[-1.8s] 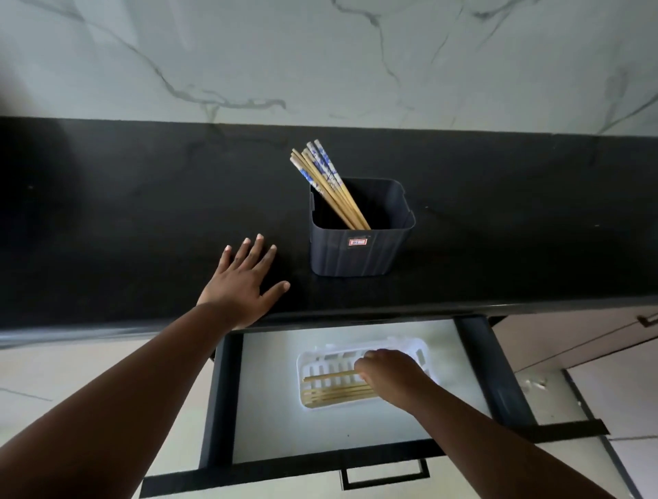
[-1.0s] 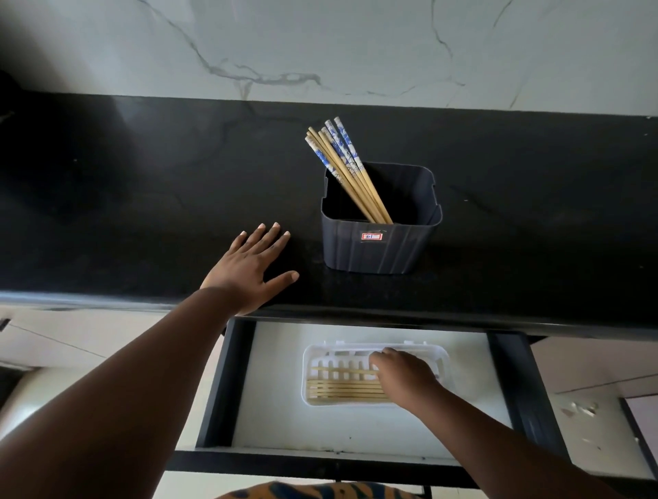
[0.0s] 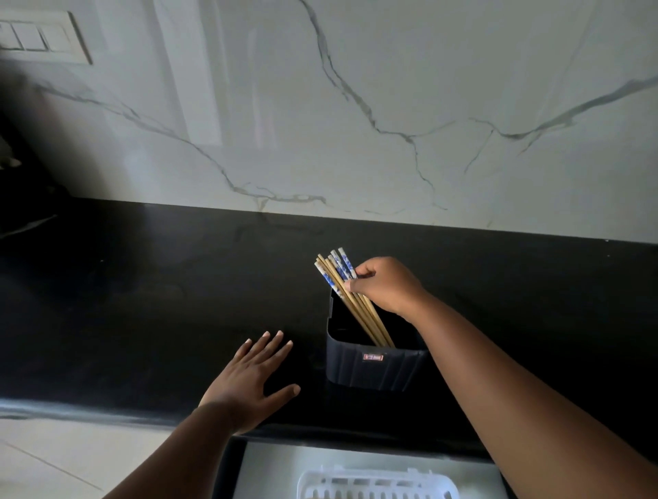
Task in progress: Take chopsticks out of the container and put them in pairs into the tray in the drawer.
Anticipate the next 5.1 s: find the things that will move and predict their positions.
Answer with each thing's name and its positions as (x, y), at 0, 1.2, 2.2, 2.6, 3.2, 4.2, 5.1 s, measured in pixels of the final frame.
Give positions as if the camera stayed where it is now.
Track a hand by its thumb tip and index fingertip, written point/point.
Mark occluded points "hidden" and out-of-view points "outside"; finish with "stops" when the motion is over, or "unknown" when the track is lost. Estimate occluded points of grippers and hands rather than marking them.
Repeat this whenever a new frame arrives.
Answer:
pair of wooden chopsticks with blue-white ends: (361, 293) (456, 289) (474, 367) (416, 473) outside outside outside
left hand: (298, 385)/(291, 333) (375, 339)/(347, 270) (452, 259)/(428, 263) (303, 221)/(310, 258) (293, 373)/(271, 334) stops
right hand: (342, 283)/(350, 279) (530, 243)/(517, 252) (406, 344)/(404, 335) (393, 451)/(393, 442) outside (375, 497)/(365, 496) (360, 310)/(356, 312)

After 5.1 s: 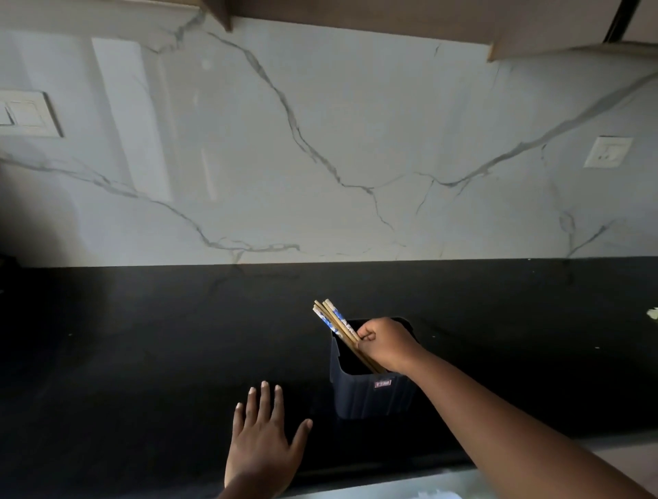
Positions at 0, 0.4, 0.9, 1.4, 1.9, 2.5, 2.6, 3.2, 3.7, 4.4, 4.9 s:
pair of wooden chopsticks with blue-white ends: (352, 333) (368, 326) (408, 284) (437, 284) (447, 295) (434, 315) (425, 313) (455, 348) outside outside outside
left hand: (307, 416)/(275, 378) (314, 410)/(278, 374) (382, 294)/(362, 267) (411, 285)/(417, 280) (420, 286)/(432, 282) (409, 307)/(418, 308) (404, 307)/(414, 306) (424, 368)/(421, 369) (313, 397)/(287, 370) stops
right hand: (358, 345)/(355, 347) (370, 329)/(378, 336) (399, 263)/(392, 266) (468, 232)/(465, 212) (431, 312)/(411, 306) (420, 314)/(402, 312) (418, 302)/(411, 277) (415, 340)/(408, 337) outside outside outside

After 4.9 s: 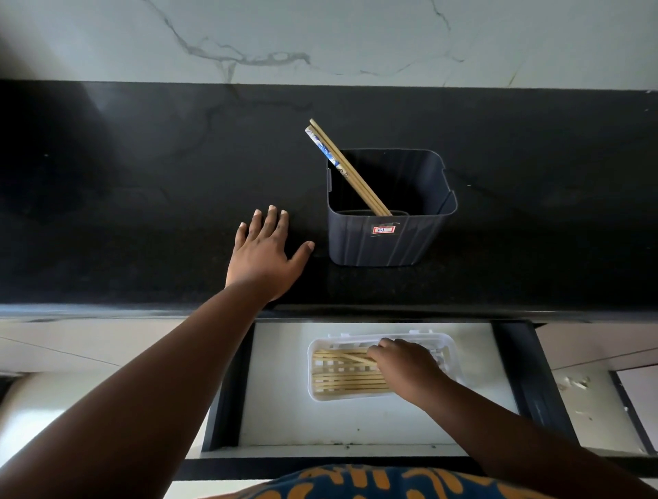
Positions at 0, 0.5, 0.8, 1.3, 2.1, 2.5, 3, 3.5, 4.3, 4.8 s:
pair of wooden chopsticks with blue-white ends: (347, 172) (347, 172) (347, 172) (341, 161) (399, 101) outside outside (432, 16) (442, 154) (385, 343)
left hand: (308, 240)/(281, 206) (308, 240)/(282, 206) (307, 242)/(281, 210) (308, 237)/(279, 200) (312, 249)/(292, 230) (374, 6)/(352, 8) outside outside (460, 135)/(466, 148) (302, 168)/(303, 174)
right hand: (388, 363)/(379, 362) (378, 357)/(374, 358) (335, 255)/(336, 260) (346, 174)/(358, 168) (388, 59)/(409, 87) outside unknown

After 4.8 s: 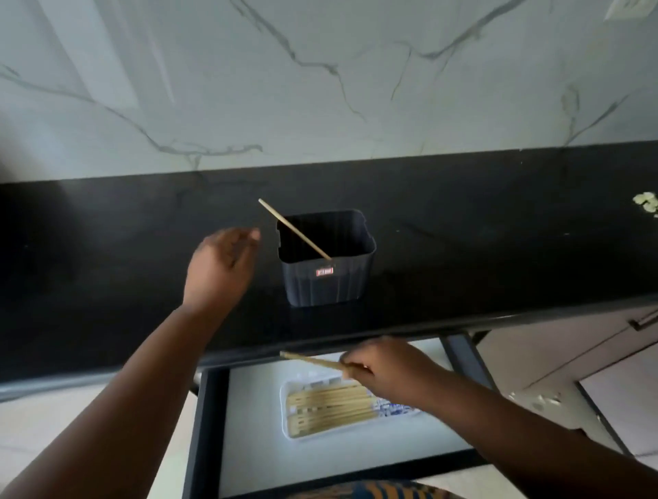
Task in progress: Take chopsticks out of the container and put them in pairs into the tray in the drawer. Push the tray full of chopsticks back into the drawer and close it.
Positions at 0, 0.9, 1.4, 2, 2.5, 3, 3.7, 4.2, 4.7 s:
pair of wooden chopsticks with blue-white ends: (339, 366) (331, 393) (335, 390) (335, 390) hidden hidden hidden hidden hidden
single wooden chopstick: (296, 230) (296, 230) (296, 230) (299, 236) (266, 273) (333, 398) (360, 413) (360, 413) hidden
kitchen drawer with black trim: (344, 424) (344, 424) (344, 424) (344, 424) (344, 424) (344, 424) (386, 462) (386, 452) (371, 386)
left hand: (254, 232)/(256, 237) (278, 303)/(257, 276) (281, 304)/(256, 274) (281, 302)/(255, 272) (281, 303)/(257, 275) (282, 303)/(257, 275) (315, 472)/(285, 408) (313, 489)/(292, 427) (311, 396)/(286, 348)
right hand: (343, 367)/(347, 372) (353, 387)/(344, 383) (305, 233)/(301, 239) (304, 252)/(309, 251) (293, 279)/(288, 266) (366, 401)/(356, 405) (407, 484)/(393, 459) outside/(396, 454) (388, 426)/(381, 368)

